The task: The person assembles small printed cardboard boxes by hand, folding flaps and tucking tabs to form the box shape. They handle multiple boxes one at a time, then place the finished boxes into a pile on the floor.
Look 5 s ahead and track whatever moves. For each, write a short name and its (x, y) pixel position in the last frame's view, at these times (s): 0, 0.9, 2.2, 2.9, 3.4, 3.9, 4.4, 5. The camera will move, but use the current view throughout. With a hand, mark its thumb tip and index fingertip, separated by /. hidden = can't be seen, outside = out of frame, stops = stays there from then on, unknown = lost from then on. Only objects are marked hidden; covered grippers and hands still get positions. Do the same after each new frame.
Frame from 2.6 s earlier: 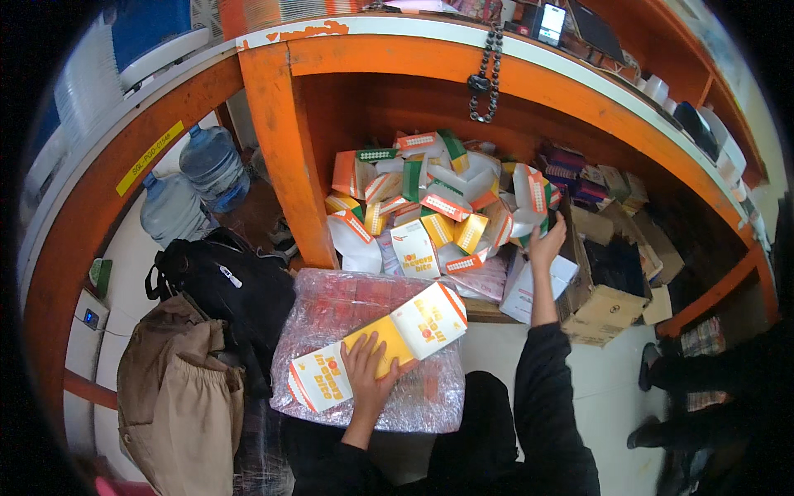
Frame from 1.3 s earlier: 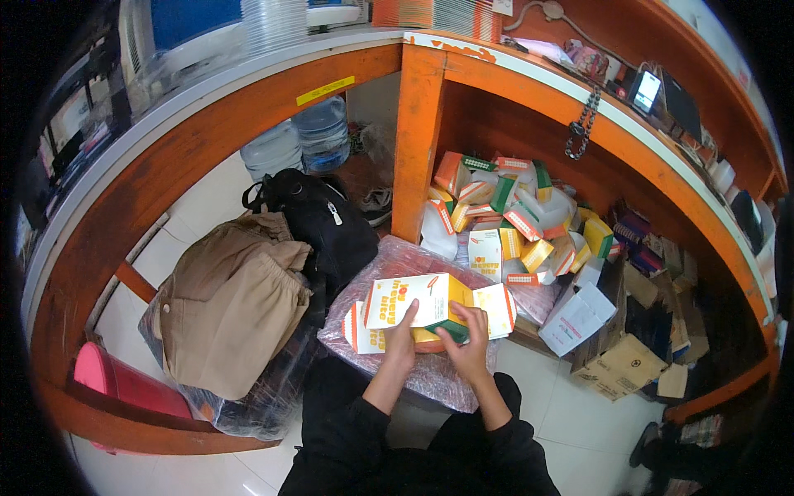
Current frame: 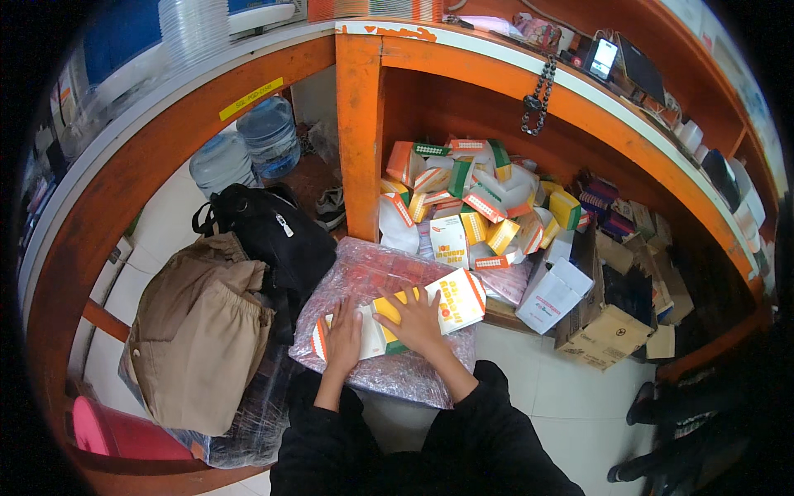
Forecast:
printed yellow, white and green cardboard box: (382, 326) (374, 322) (376, 331) (382, 323) (385, 321) (391, 318) (361, 325) (361, 325)
printed yellow, white and green cardboard box: (485, 198) (485, 198) (485, 198) (485, 198) (485, 198) (485, 198) (474, 201) (470, 284)
left hand: (362, 314)/(351, 296) (425, 334)/(415, 310) (408, 347)/(392, 328) (411, 346)/(404, 320) (413, 338)/(406, 315) (430, 310)/(434, 302) (429, 310)/(421, 276) (446, 330)/(443, 311)
right hand: (377, 319)/(385, 291) (434, 296)/(436, 273) (425, 304)/(439, 286) (436, 290)/(436, 292) (432, 293)/(443, 287) (442, 283)/(451, 262) (482, 213)/(480, 197) (468, 310)/(477, 256)

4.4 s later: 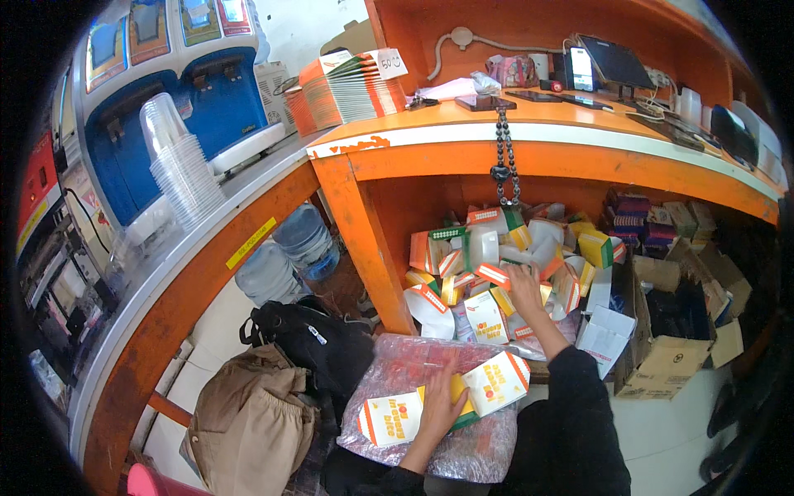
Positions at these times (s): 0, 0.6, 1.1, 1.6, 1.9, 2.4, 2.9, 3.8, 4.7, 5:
printed yellow, white and green cardboard box: (499, 273) (483, 370) (509, 368) (465, 393) (470, 391) (475, 393) (471, 394) (464, 388) (495, 377) (495, 377)
printed yellow, white and green cardboard box: (488, 315) (488, 315) (488, 315) (488, 315) (488, 315) (488, 315) (488, 315) (461, 323) (418, 361) (423, 376)
left hand: (467, 391)/(453, 362) (483, 408)/(480, 390) (415, 382)/(429, 357) (435, 377)/(429, 362) (475, 384)/(461, 364) (471, 385)/(459, 366) (470, 385)/(462, 367) (485, 392)/(429, 354) (410, 374)/(408, 363) (419, 392)/(413, 382)
right hand: (510, 281)/(504, 266) (489, 393)/(489, 340) (538, 361)/(524, 347) (482, 399)/(486, 392) (482, 400)/(497, 383) (464, 366)/(462, 352) (485, 355)/(486, 341) (496, 320)/(486, 307) (455, 373)/(463, 345) (474, 370)/(466, 354)

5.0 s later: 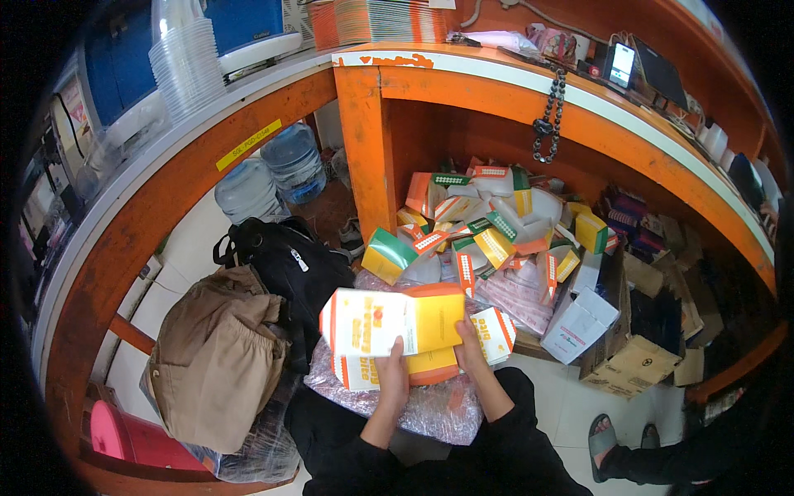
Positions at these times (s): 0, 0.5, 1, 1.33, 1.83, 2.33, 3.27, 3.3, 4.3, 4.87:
printed yellow, white and green cardboard box: (403, 321) (404, 353) (402, 357) (403, 357) (404, 359) (400, 361) (378, 360) stops
printed yellow, white and green cardboard box: (390, 255) (390, 255) (390, 255) (390, 255) (390, 255) (382, 259) (426, 329) (432, 322) (453, 340) (453, 344)
left hand: (398, 338)/(392, 325) (402, 369)/(385, 361) (370, 366)/(370, 340) (383, 365)/(370, 340) (447, 328)/(434, 302) (432, 325)/(398, 302) (379, 327)/(401, 313) (377, 327)/(400, 312) (455, 331)/(443, 304) (456, 339)/(442, 311)
right hand: (456, 323)/(450, 305) (444, 328)/(443, 304) (427, 344)/(428, 320) (428, 343)/(428, 321) (437, 338)/(435, 317) (391, 271)/(400, 233) (456, 345)/(464, 312) (453, 347)/(458, 315) (457, 352)/(467, 343) (453, 314)/(458, 301)

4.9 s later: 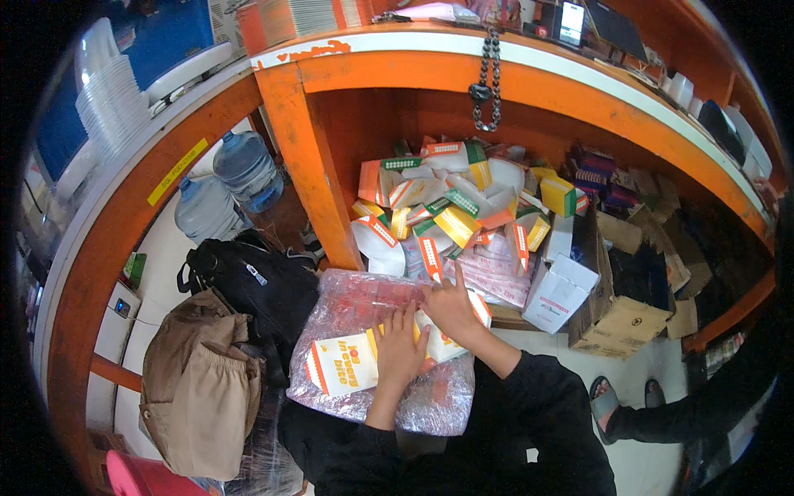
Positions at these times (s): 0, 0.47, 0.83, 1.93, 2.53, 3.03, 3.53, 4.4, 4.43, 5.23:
printed yellow, white and green cardboard box: (424, 336) (423, 338) (427, 334) (465, 321) stops
printed yellow, white and green cardboard box: (526, 238) (526, 238) (525, 234) (422, 290) (376, 289) (371, 354) stops
left hand: (429, 328)/(411, 301) (433, 325)/(432, 300) (423, 315)/(422, 303) (432, 331)/(429, 300) (371, 307)/(368, 296) (376, 368)/(365, 360) (337, 369)/(281, 375) (390, 331)/(372, 299) (402, 326)/(385, 293) (416, 322)/(402, 296)
right hand: (422, 302)/(426, 288) (430, 312)/(431, 284) (495, 262)/(524, 243) (474, 327)/(454, 292) (461, 298)/(446, 286) (417, 325)/(420, 299) (390, 326)/(412, 293) (389, 330)/(408, 301) (390, 330)/(408, 301) (498, 259)/(508, 242)

